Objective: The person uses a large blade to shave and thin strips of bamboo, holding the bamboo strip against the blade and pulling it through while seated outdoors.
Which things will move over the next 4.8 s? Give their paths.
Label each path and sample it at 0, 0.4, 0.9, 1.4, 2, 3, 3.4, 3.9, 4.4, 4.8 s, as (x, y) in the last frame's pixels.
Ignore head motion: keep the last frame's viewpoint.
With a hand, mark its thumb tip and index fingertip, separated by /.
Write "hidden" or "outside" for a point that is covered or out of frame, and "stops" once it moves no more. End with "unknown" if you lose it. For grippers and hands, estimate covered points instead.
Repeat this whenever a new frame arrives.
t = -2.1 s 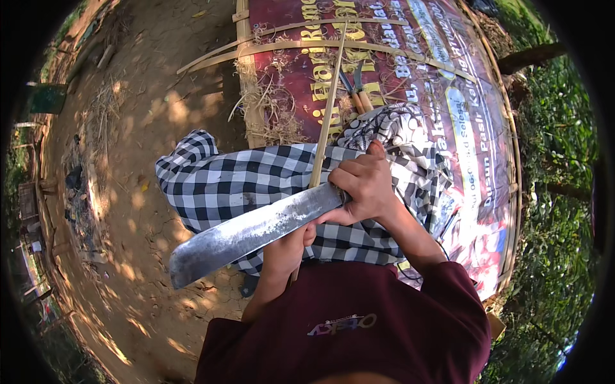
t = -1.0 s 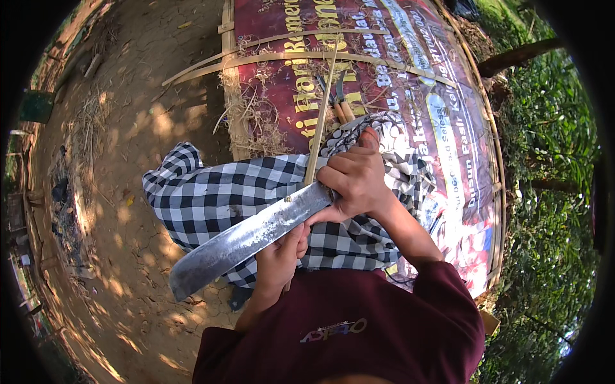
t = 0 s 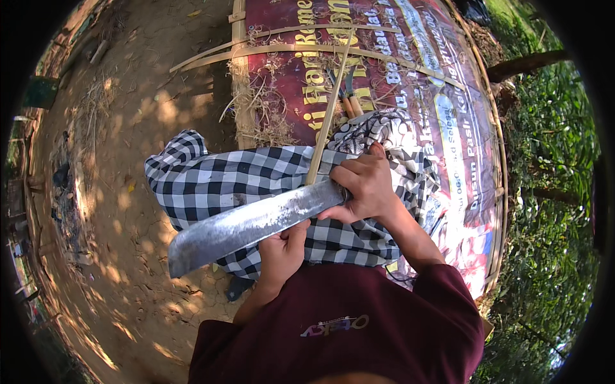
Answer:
large steel machete: (259, 221) (261, 228) (258, 160) (269, 233) (273, 157) (270, 188) (275, 157) (269, 206) (273, 175) (281, 127)
long thin bamboo strip: (316, 161) (322, 165) (309, 180) (326, 160) (325, 182) (316, 159) (308, 182) (320, 163) (304, 193) (306, 177)
left hand: (302, 213)/(306, 215) (304, 218)/(311, 216) (304, 209)/(311, 211) (306, 221)/(311, 221) (310, 226)/(317, 229) (301, 217)/(311, 208) (300, 218)/(307, 207) stops
right hand: (316, 215)/(345, 182) (317, 214)/(344, 180) (323, 186)/(352, 161) (319, 213)/(345, 179) (338, 168)/(368, 145) (330, 191)/(362, 163) (336, 179)/(368, 159) (328, 205)/(357, 176) (331, 183)/(358, 158) (333, 170)/(361, 153)

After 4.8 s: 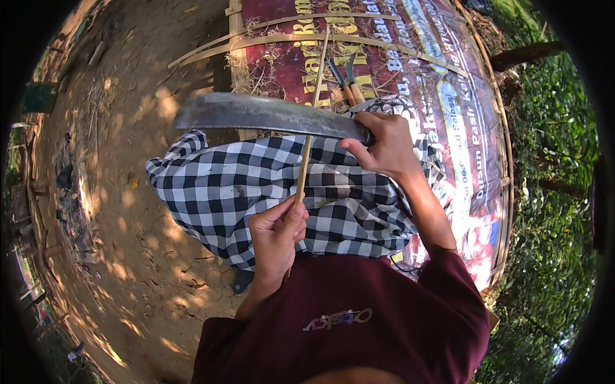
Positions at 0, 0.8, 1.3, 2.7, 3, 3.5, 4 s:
large steel machete: (277, 115) (279, 110) (259, 191) (258, 173) (258, 181) (258, 194) (269, 168)
long thin bamboo strip: (305, 165) (296, 165) (303, 150) (291, 148) (308, 150) (295, 160) (306, 132)
left hand: (299, 206)/(305, 194) (290, 206)/(296, 195) (295, 202)/(299, 188) (281, 197)/(294, 195) (298, 206)/(306, 201) (288, 197)/(294, 196) (295, 188)/(305, 186)
right hand: (332, 158)/(361, 139) (332, 144)/(359, 133) (312, 191)/(343, 159) (310, 181)/(342, 155) (311, 183)/(343, 155) (308, 196)/(337, 165) (314, 172)/(339, 145)

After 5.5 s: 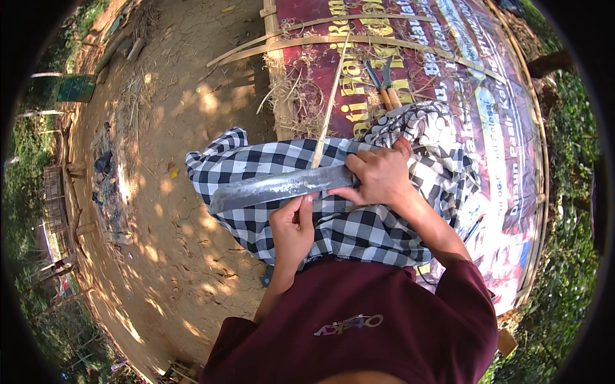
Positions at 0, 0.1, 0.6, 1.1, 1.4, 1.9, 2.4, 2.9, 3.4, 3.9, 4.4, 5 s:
large steel machete: (285, 186) (299, 132) (320, 88) (269, 173) (257, 156) (268, 182) (270, 129) (294, 79) (332, 57) (327, 61) (326, 53) (278, 112)
long thin bamboo strip: (318, 156) (308, 171) (308, 169) (297, 146) (286, 132) (281, 152) (283, 161) (275, 159) (200, 148) (120, 186) (194, 165) (280, 148)
left hand: (309, 197)/(315, 192) (303, 201)/(308, 197) (301, 204)/(308, 204) (293, 194)/(302, 195) (286, 183)/(298, 187) (282, 189)/(292, 194) (284, 192)/(294, 201) (277, 199)/(285, 212) (219, 197)/(237, 199) (133, 227)/(158, 235) (192, 178)/(191, 219) (278, 165)/(273, 151)
right hand: (334, 191)/(360, 169) (342, 154)/(371, 144) (352, 122)/(374, 122) (316, 173)/(341, 151) (304, 166)/(329, 140) (309, 166)/(322, 143) (314, 133)/(327, 121) (323, 99)/(337, 105) (352, 85)/(355, 108) (351, 89)/(353, 108) (347, 92)/(348, 99) (323, 130)/(332, 119)

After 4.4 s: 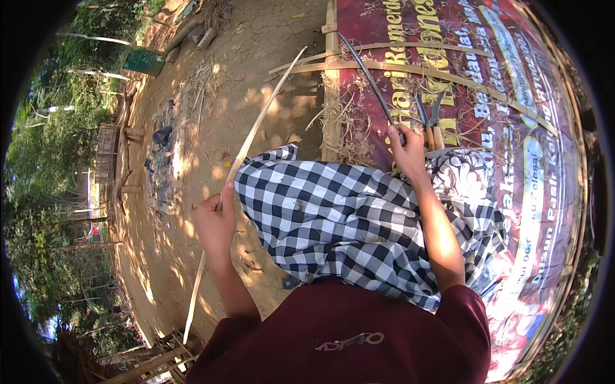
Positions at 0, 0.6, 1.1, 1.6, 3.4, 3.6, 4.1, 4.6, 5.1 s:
large steel machete: (372, 84) (322, 137) (417, 73) (320, 130) (389, 81) (347, 108) (309, 167) (405, 70) (400, 103)
long thin bamboo strip: (234, 173) (311, 172) (268, 179) (296, 179) (298, 192) (311, 188) (307, 187) (282, 185) (290, 144)
left hand: (229, 184)/(222, 216) (305, 187)/(305, 174) (263, 206)/(262, 195) (292, 197)/(297, 195) (291, 217)/(291, 212) (302, 211)/(302, 205) (310, 209)/(305, 195) (281, 221)/(277, 212) (288, 194)/(292, 186)
right hand: (387, 127)/(389, 134) (354, 163)/(368, 152) (419, 101)/(420, 117) (351, 162)/(361, 157) (395, 121)/(392, 133) (370, 147)/(376, 150) (341, 183)/(358, 167) (402, 100)/(400, 125) (381, 115)/(380, 131)

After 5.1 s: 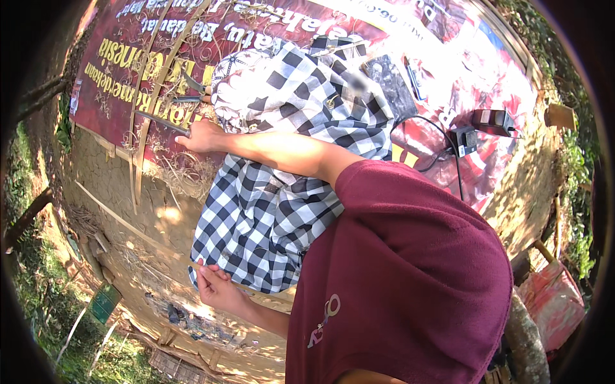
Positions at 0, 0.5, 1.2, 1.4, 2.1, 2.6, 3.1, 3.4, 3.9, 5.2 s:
large steel machete: (168, 125) (191, 101) (177, 111) stops
long thin bamboo strip: (163, 248) (191, 286) (205, 295) (208, 289) (198, 312) (182, 309) (180, 364) (187, 350) (159, 291) (141, 307)
black smartphone: (391, 84) (391, 84) hidden hidden hidden hidden hidden hidden hidden (374, 53)
left hand: (203, 265)/(201, 257) (220, 293)/(216, 285) (228, 306)/(224, 300) (226, 301)/(221, 296) (229, 335)/(222, 341) (207, 381)/outside (215, 380)/outside (231, 366)/(240, 366) (212, 323)/(217, 318) (208, 324)/(212, 319)
right hand: (179, 142)/(198, 144) (188, 125)/(200, 123) (147, 272)/(143, 267) (160, 292)/(158, 287) (53, 67)/(54, 90) outside/(148, 7) (117, 37)/(118, 48) (120, 40)/(123, 47) (198, 94)/(199, 88) (371, 76)/(399, 52)

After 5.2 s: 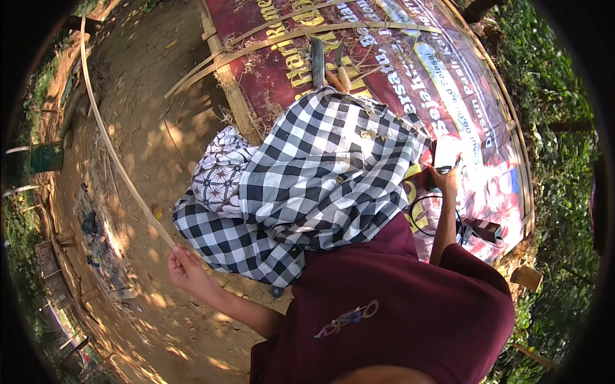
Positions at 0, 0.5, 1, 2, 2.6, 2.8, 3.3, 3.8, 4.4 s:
large steel machete: (318, 67) (318, 67) (318, 67) (318, 67) (318, 67) (318, 67) (342, 71) (316, 69) (206, 240)
long thin bamboo strip: (120, 168) (166, 149) (177, 146) (194, 180) (190, 211) (200, 222) (214, 244) (225, 247) (228, 217)
black smartphone: (445, 154) (441, 166) (440, 148) (304, 112) (304, 106) (313, 115) stops
left hand: (174, 248)/(181, 246) (208, 242)/(213, 240) (219, 235)/(222, 235) (230, 249)/(234, 250) (234, 262)/(240, 264) (243, 268)/(249, 269) (265, 280)/(270, 279) (267, 274)/(270, 273) (275, 247)/(284, 246)
right hand: (428, 165)/(453, 164) (323, 125)/(336, 98) (418, 162)/(443, 159) (316, 130)/(327, 101) (312, 116)/(329, 96) (332, 98)/(344, 89) (348, 85)/(355, 86) (318, 63)/(324, 69) (268, 203)/(258, 184)

